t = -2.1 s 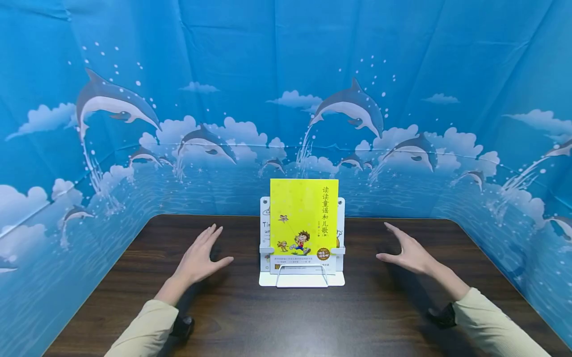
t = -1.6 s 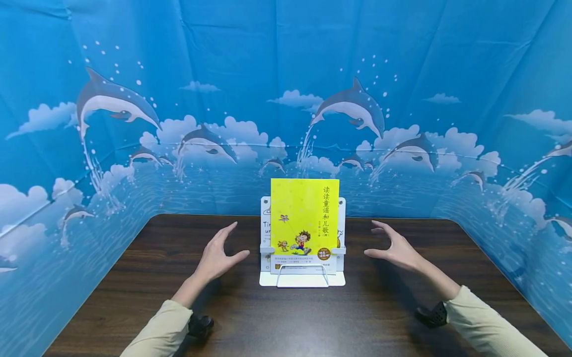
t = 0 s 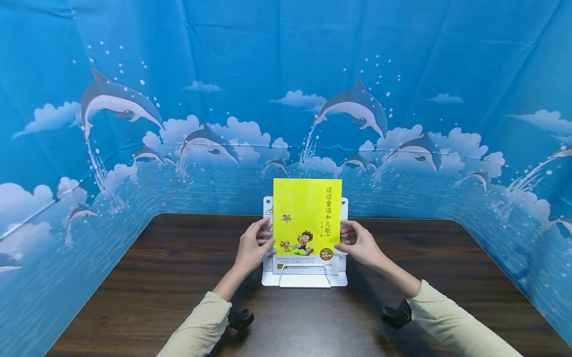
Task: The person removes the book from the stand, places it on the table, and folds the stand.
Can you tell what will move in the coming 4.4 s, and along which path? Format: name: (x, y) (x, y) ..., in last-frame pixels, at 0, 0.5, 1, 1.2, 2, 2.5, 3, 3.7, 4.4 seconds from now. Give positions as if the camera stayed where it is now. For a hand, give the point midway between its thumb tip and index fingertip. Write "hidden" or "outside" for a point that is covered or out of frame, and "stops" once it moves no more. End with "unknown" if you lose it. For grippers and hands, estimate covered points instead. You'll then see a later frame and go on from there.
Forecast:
yellow children's book: (307, 226) (307, 226) (306, 226) (306, 227) (307, 227) (307, 219) (308, 204) (314, 196) (349, 218)
left hand: (266, 229) (267, 229) (268, 229) (268, 227) (268, 225) (267, 218) (266, 204) (272, 198) (307, 216)
right hand: (332, 235) (333, 234) (331, 233) (332, 229) (333, 226) (333, 219) (335, 206) (345, 197) (378, 210)

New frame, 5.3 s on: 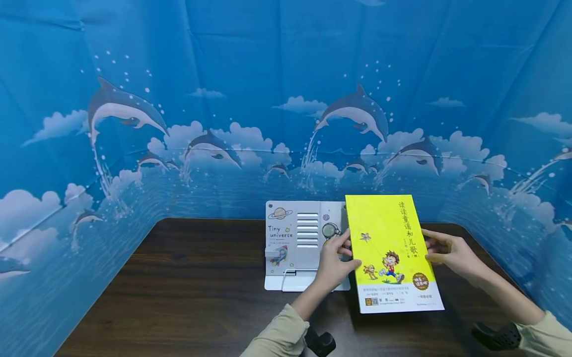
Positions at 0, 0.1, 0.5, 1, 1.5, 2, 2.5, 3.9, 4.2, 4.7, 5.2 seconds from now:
yellow children's book: (391, 252) (394, 256) (402, 266) (405, 276) (402, 280) (398, 283) (399, 285) (398, 287) (398, 287) (401, 282) (401, 282)
left hand: (350, 244) (352, 247) (359, 257) (364, 268) (362, 275) (361, 283) (362, 285) (361, 286) (362, 284) (362, 272) (295, 246)
right hand: (416, 243) (419, 245) (425, 256) (428, 265) (425, 271) (422, 276) (421, 278) (421, 278) (419, 272) (399, 257) (372, 245)

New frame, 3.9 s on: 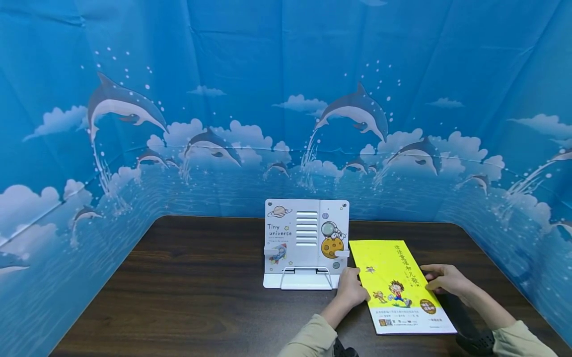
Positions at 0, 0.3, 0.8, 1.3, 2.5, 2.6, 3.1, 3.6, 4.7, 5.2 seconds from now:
left hand: (359, 284) (361, 282) (360, 271) (294, 244) (261, 234) (261, 234) (261, 234) (258, 240) (262, 259) (253, 229)
right hand: (419, 277) (417, 271) (398, 256) (371, 244) (341, 238) (341, 238) (340, 238) (337, 234) (331, 227) (323, 251)

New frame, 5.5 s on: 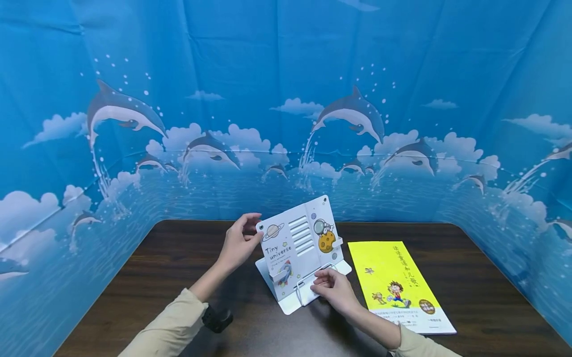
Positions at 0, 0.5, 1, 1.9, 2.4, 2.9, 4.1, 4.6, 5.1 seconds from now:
left hand: (255, 223) (256, 228) (255, 229) (254, 238) (260, 246) (270, 251) (280, 254) (277, 253) (270, 258)
right hand: (307, 281) (293, 293) (293, 295) (299, 291) (305, 286) (313, 282) (317, 276) (316, 277) (314, 268)

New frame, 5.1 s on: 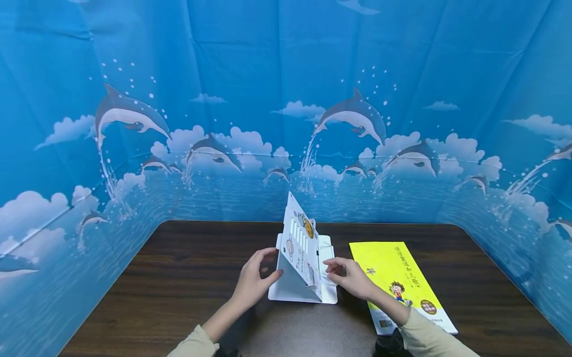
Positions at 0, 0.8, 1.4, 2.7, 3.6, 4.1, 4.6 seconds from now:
left hand: (273, 261) (275, 272) stops
right hand: (317, 270) (290, 260) (290, 260) (307, 257) stops

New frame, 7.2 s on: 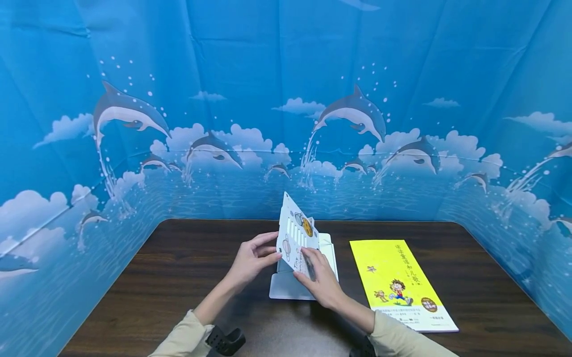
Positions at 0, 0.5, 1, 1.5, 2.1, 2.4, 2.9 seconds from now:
white folding book stand: (299, 249) (295, 253) (290, 256) (290, 261) stops
left hand: (274, 244) (262, 250) (249, 261) (244, 275) (243, 285) stops
right hand: (290, 260) (301, 262) (309, 267) (317, 268) (318, 268) (319, 267) (321, 272)

